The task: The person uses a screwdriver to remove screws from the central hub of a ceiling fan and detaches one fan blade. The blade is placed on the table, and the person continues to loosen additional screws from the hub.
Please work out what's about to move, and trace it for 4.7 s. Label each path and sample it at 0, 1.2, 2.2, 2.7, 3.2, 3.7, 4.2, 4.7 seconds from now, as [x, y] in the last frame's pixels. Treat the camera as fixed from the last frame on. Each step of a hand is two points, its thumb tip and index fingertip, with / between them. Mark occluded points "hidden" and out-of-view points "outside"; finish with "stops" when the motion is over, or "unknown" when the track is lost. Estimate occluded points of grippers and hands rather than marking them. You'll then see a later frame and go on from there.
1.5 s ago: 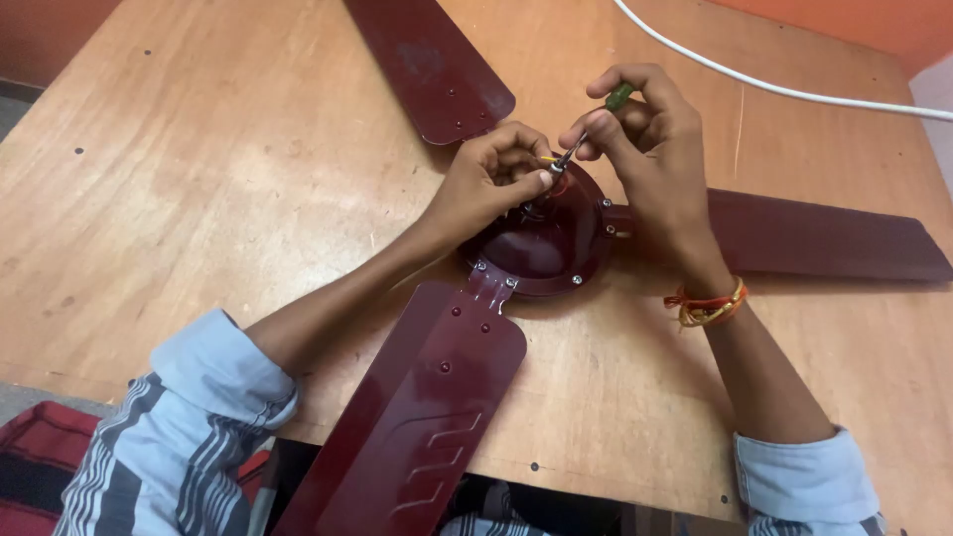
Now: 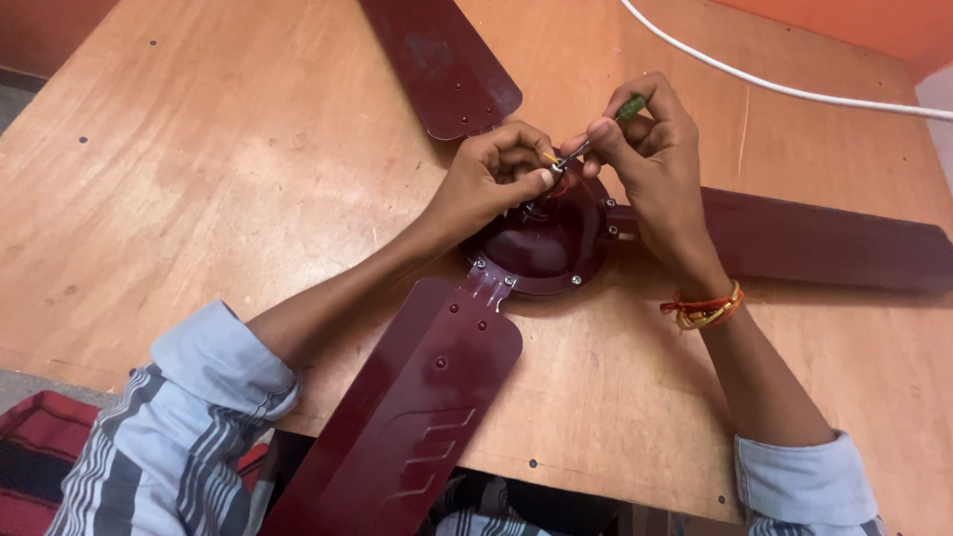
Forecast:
green-handled screwdriver: [605, 130] [598, 124] [602, 133] [605, 128] [605, 133] [611, 126] [603, 162] [594, 158]
left hand: [546, 177]/[547, 161] [552, 182]/[555, 164] [540, 172]/[540, 161] [549, 173]/[548, 150] [569, 190]/[558, 153] [566, 184]/[543, 163] [568, 184]/[552, 157] [549, 174]/[547, 157]
right hand: [597, 117]/[612, 115] [588, 108]/[592, 102] [589, 122]/[610, 120] [589, 119]/[608, 114] [588, 123]/[607, 120] [607, 110]/[618, 97] [573, 168]/[571, 181] [569, 173]/[569, 172]

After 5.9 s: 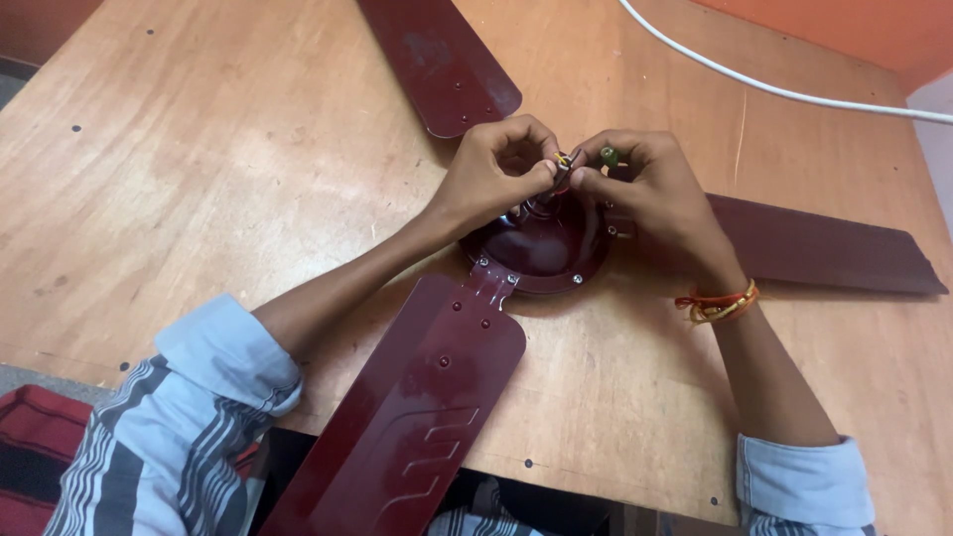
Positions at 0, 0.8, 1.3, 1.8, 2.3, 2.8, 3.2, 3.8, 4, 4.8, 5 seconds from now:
green-handled screwdriver: [609, 159] [603, 164] [603, 165] [603, 163] [602, 163] [599, 165] [601, 166] [595, 171] [594, 171] [594, 170] [611, 156]
left hand: [552, 166]/[553, 160] [551, 170]/[545, 158] [554, 160]/[546, 155] [553, 163]/[546, 162] [557, 160]/[549, 161] [541, 140]/[541, 148] [557, 169]/[552, 158] [556, 158]/[546, 173] [553, 160]/[540, 179] [543, 164]/[541, 177] [546, 165]/[553, 171]
right hand: [575, 176]/[567, 175] [566, 179]/[565, 167] [565, 179]/[562, 168] [571, 181]/[564, 167] [571, 179]/[563, 167] [567, 179]/[561, 169] [566, 182]/[558, 170] [549, 209]/[558, 188] [546, 212]/[558, 189] [574, 175]/[555, 172] [584, 164]/[582, 149]

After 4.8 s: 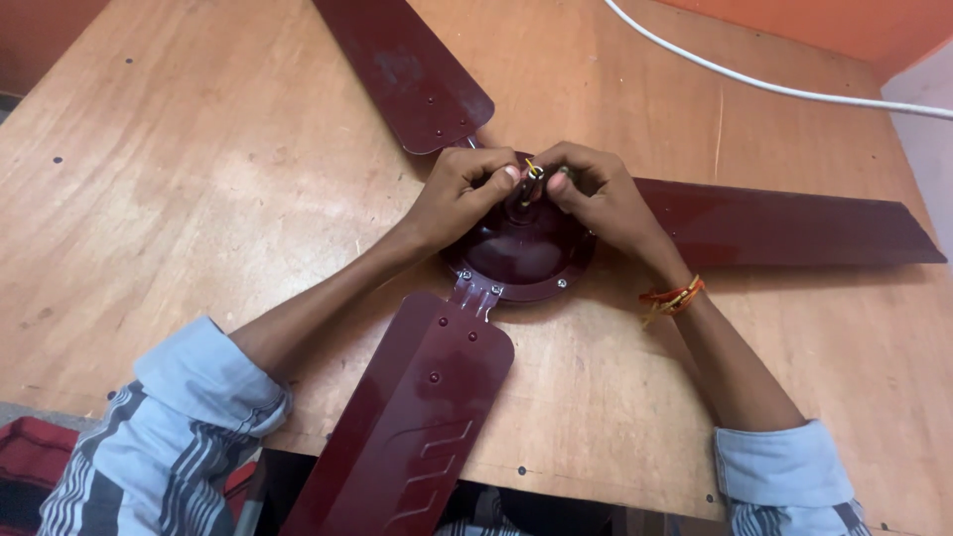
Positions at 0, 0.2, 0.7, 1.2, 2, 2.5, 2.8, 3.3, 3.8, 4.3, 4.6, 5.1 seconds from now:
green-handled screwdriver: [567, 174] [582, 161] [559, 216] [585, 199] [581, 186] [586, 180] [594, 169] [581, 172] [578, 174] [576, 173] [569, 173] [587, 170]
left hand: [516, 171]/[516, 184] [520, 172]/[528, 178] [519, 173]/[523, 179] [519, 174]/[521, 185] [528, 215]/[498, 168] [534, 209]/[523, 186] [526, 204]/[515, 191] [522, 188]/[515, 172] [518, 190]/[522, 178] [511, 171]/[515, 147] [508, 170]/[508, 154] [511, 171]/[516, 154]
right hand: [547, 180]/[530, 178] [555, 170]/[553, 155] [538, 231]/[545, 212] [576, 218]/[573, 204] [553, 200]/[551, 194] [545, 188]/[552, 174] [565, 170]/[557, 148] [555, 173]/[546, 155] [554, 171]/[546, 153] [555, 173]/[546, 143] [552, 178]/[544, 143] [566, 175]/[566, 162]

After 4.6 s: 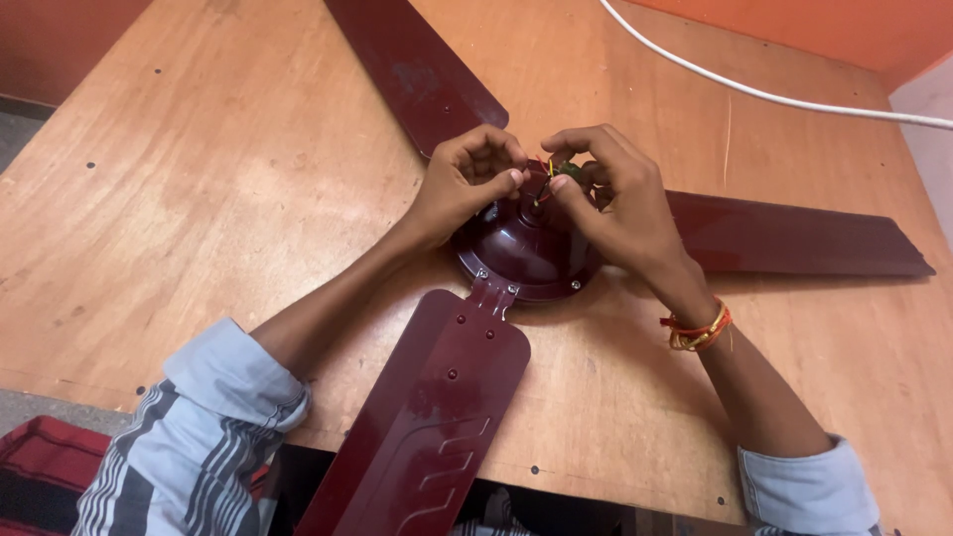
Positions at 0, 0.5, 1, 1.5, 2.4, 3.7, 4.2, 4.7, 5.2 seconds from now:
green-handled screwdriver: [578, 177] [596, 175] [602, 166] [600, 178] [600, 185] [594, 185] [588, 184] stops
left hand: [516, 174]/[517, 159] [520, 175]/[525, 158] [516, 169]/[512, 159] [514, 166]/[510, 159] [523, 191]/[524, 178] [522, 202]/[520, 194] [530, 206]/[523, 192] [527, 210]/[522, 192] [528, 208]/[516, 198]
right hand: [560, 182]/[553, 148] [575, 179]/[575, 166] [579, 172]/[572, 144] [573, 182]/[569, 170] [570, 198]/[573, 184] [567, 195]/[570, 182] [558, 193]/[545, 161] [552, 188]/[549, 168] [552, 191]/[551, 167]

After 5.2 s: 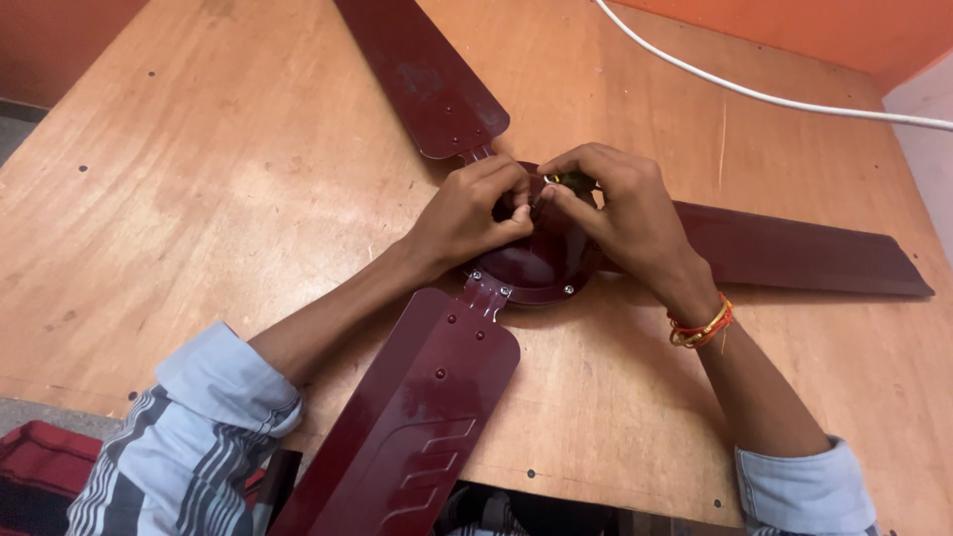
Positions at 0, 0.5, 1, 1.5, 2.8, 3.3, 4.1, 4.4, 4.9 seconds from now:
left hand: [525, 211]/[513, 201] [529, 208]/[512, 204] [526, 206]/[523, 198] [520, 207]/[525, 192] [520, 198]/[523, 186] [523, 201]/[533, 176] [526, 199]/[537, 177] [535, 204]/[549, 171] [551, 208]/[549, 172]
right hand: [548, 194]/[548, 171] [548, 194]/[552, 175] [547, 193]/[554, 173] [546, 191]/[556, 174] [542, 188]/[556, 173] [540, 184]/[543, 168] [550, 197]/[551, 198] [551, 191]/[547, 184] [550, 192]/[545, 198]

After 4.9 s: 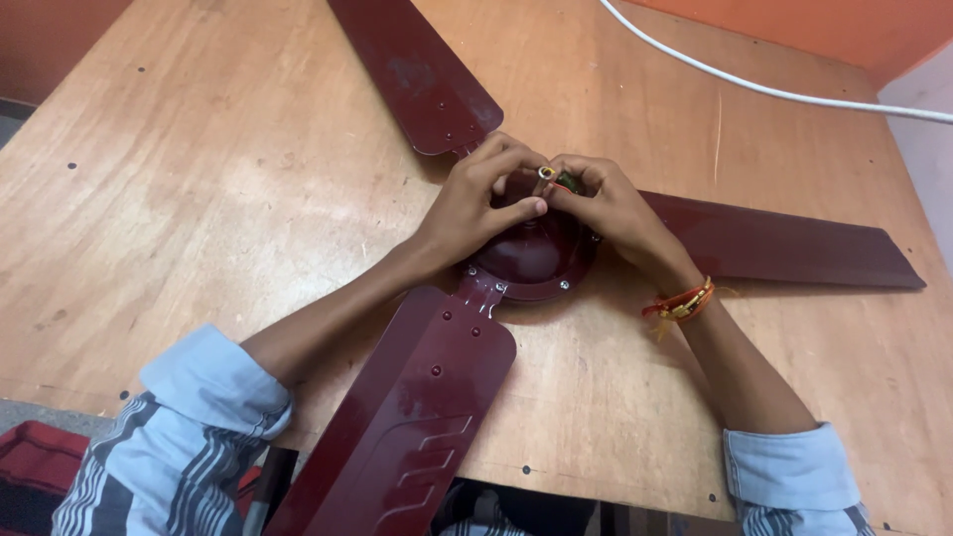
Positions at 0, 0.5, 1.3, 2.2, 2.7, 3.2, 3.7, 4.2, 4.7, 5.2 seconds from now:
green-handled screwdriver: [572, 182] [565, 177] [571, 195] [579, 179] [583, 171] [573, 171] [580, 167] [583, 164] [577, 166] [574, 168]
left hand: [547, 207]/[545, 170] [538, 205]/[544, 172] [534, 198]/[542, 166] [530, 195]/[539, 174] [534, 220]/[535, 190] [534, 220]/[530, 194] [540, 212]/[522, 192] [528, 203]/[520, 200] [523, 183]/[510, 183] [522, 188]/[515, 185]
right hand: [546, 191]/[542, 197] [547, 183]/[540, 198] [542, 208]/[551, 211] [575, 167]/[553, 171] [593, 145]/[574, 142] [588, 150]/[572, 152] [604, 140]/[585, 145] [608, 138]/[587, 146] [601, 139]/[582, 148] [596, 142]/[578, 149]

